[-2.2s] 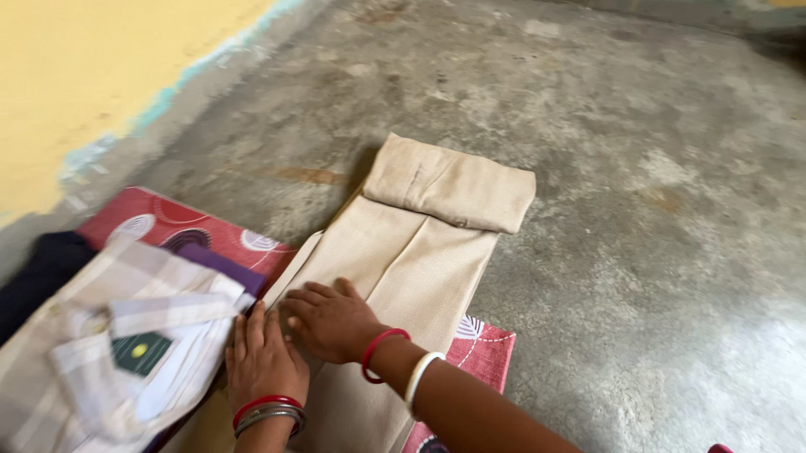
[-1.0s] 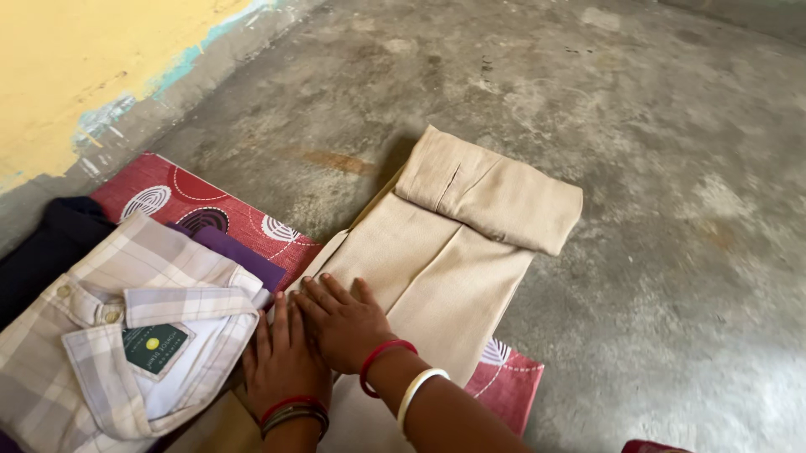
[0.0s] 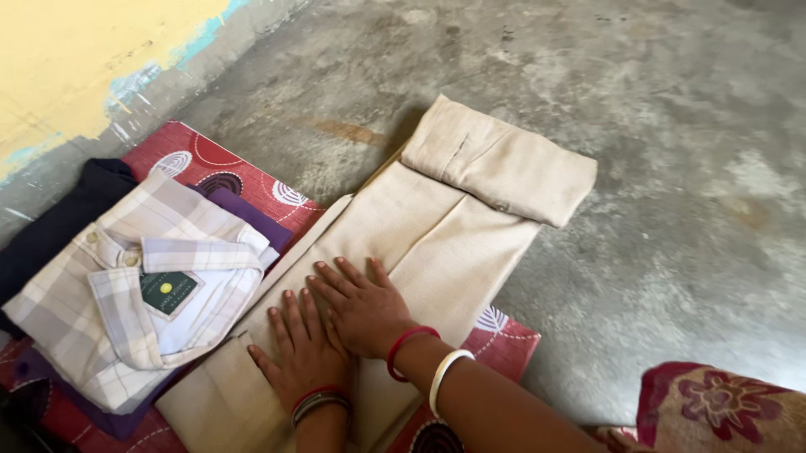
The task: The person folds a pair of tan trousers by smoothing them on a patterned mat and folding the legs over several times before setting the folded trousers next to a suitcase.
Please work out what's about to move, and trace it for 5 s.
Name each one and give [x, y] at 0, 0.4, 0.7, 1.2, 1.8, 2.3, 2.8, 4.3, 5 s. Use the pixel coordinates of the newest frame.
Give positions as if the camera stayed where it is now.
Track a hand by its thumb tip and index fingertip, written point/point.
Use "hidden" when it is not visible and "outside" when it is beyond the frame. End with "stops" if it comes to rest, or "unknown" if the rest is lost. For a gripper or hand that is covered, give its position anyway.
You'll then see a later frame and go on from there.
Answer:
tan trousers: [397, 258] [397, 258] [397, 258] [397, 258] [420, 215] [443, 181] [450, 189] [382, 261] [384, 262]
left hand: [329, 321]/[304, 290] [332, 323]/[304, 293] [335, 319]/[311, 288] [350, 304]/[324, 284] [461, 207]/[432, 204] [484, 167]/[445, 173] [450, 220]/[433, 224] [184, 446]/[202, 410] [317, 266]/[307, 242]
right hand: [328, 314]/[313, 278] [325, 318]/[310, 281] [337, 321]/[324, 286] [384, 308]/[364, 275] [446, 240]/[441, 200] [471, 173]/[463, 132] [435, 188]/[430, 167] [336, 318]/[301, 276] [386, 204]/[355, 198]

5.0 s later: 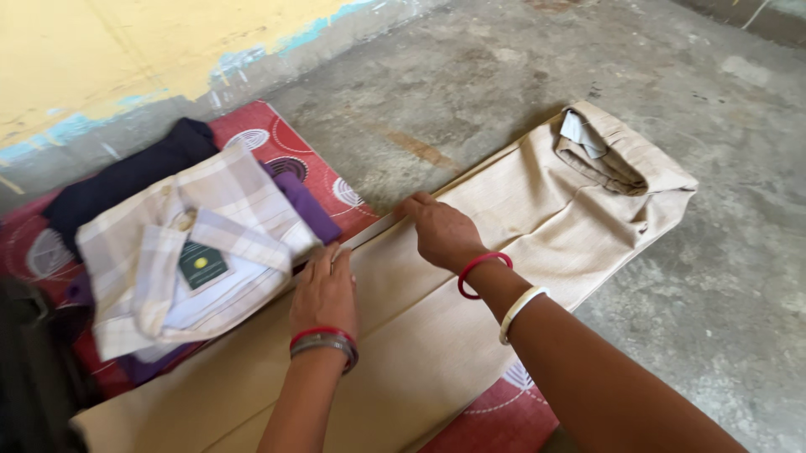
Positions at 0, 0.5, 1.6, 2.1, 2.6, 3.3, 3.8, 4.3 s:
tan trousers: [416, 289] [471, 254] [510, 265] [498, 265] [499, 251] [529, 209] [536, 197] [545, 184]
left hand: [349, 276]/[346, 251] [376, 256]/[379, 236] [433, 295]/[439, 259] [422, 293]/[397, 265] [441, 290]/[419, 250] [484, 253]/[455, 212] [553, 224]/[540, 184] [553, 219]/[553, 189]
right hand: [432, 231]/[402, 217] [420, 235]/[384, 215] [480, 256]/[467, 248] [470, 270]/[459, 251] [448, 268]/[442, 239] [496, 234]/[471, 213] [556, 205]/[553, 181] [573, 192]/[571, 172]

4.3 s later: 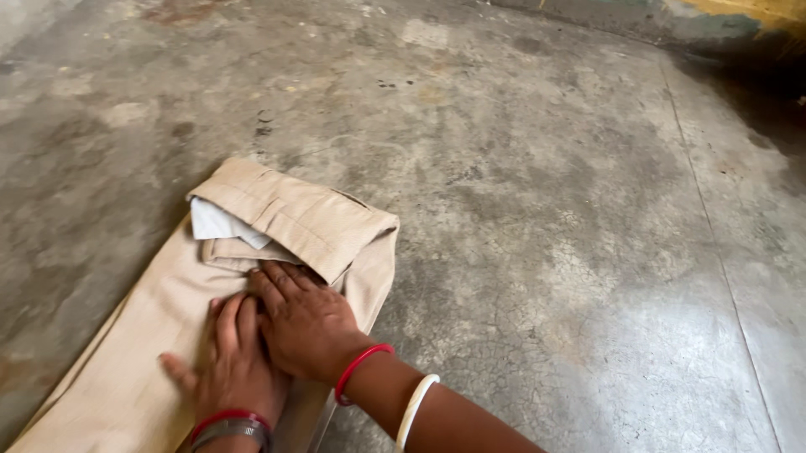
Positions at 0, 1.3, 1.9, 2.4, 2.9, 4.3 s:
tan trousers: [220, 315] [233, 279] [256, 255] [235, 299] [204, 326] [146, 381]
left hand: [268, 342]/[254, 297] [337, 373]/[319, 289] [376, 328]/[344, 262] [299, 427]/[294, 331] [263, 404]/[253, 375] outside
right hand: [259, 314]/[259, 271] [377, 254]/[313, 243] [378, 226]/[351, 195] [324, 327]/[307, 330] [314, 337]/[263, 350] [173, 369]/[183, 344]

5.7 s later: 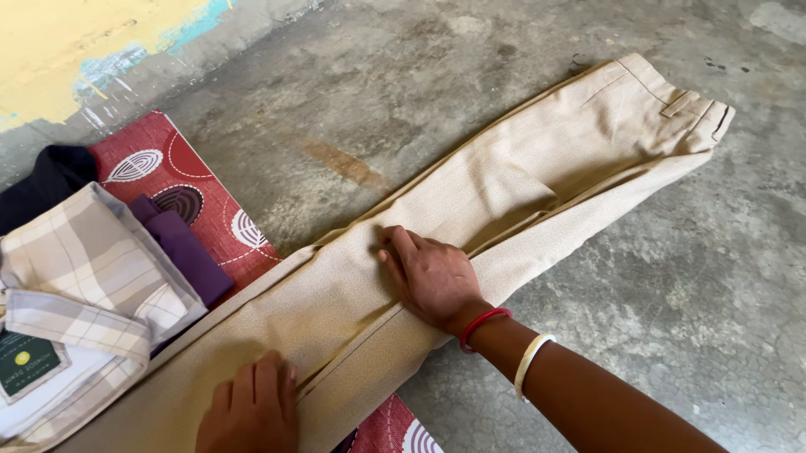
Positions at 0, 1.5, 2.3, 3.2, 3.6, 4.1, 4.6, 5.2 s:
tan trousers: [397, 258] [349, 307] [260, 386] [287, 380] [266, 400] [274, 393] [276, 388] [263, 396]
left hand: [288, 372]/[274, 370] [328, 406]/[307, 350] outside outside outside outside outside outside
right hand: [380, 253]/[392, 243] [273, 410]/[289, 343] outside outside outside outside outside outside

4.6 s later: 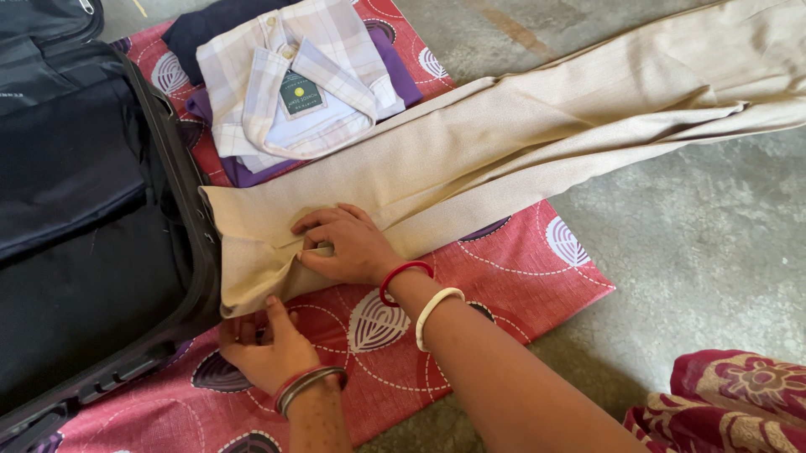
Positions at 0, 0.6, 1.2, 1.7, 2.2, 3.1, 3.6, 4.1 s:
tan trousers: [491, 145] [491, 139] [498, 137] [500, 141] [510, 144] [531, 146] [527, 143] [524, 136]
left hand: [269, 301]/[222, 312] [271, 262]/[250, 282] [308, 251]/[297, 277] [340, 268]/[291, 219] [333, 265]/[296, 218] [353, 262]/[307, 215] [319, 249]/[297, 222] [319, 249]/[292, 218]
right hand: [304, 261]/[312, 262] [296, 257]/[300, 232] [302, 245]/[299, 223] [303, 228]/[295, 211] [314, 227]/[297, 196] [348, 235]/[345, 215] [366, 246]/[369, 237] [364, 233]/[353, 241]

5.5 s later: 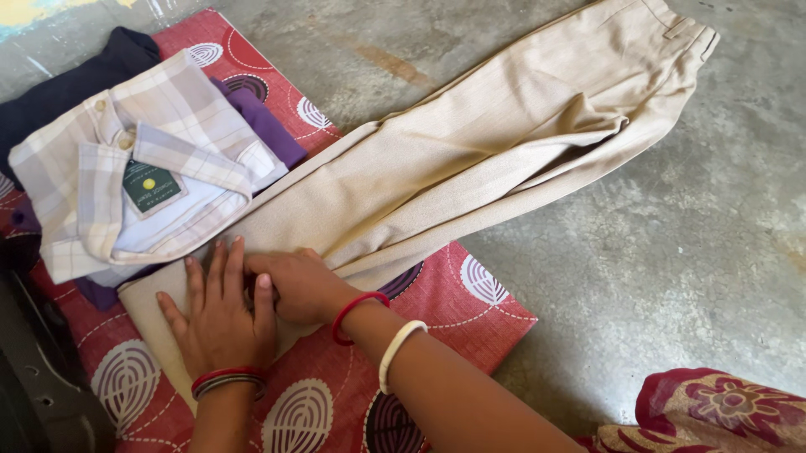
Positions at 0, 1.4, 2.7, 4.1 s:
tan trousers: [422, 176] [430, 171] [409, 179] [438, 157]
left hand: [263, 279]/[234, 240] [301, 278]/[295, 275] [233, 274]/[226, 257] [273, 299]/[216, 263]
right hand: [263, 296]/[243, 276] [388, 221]/[387, 219] [243, 314]/[226, 266] [264, 306]/[241, 276]

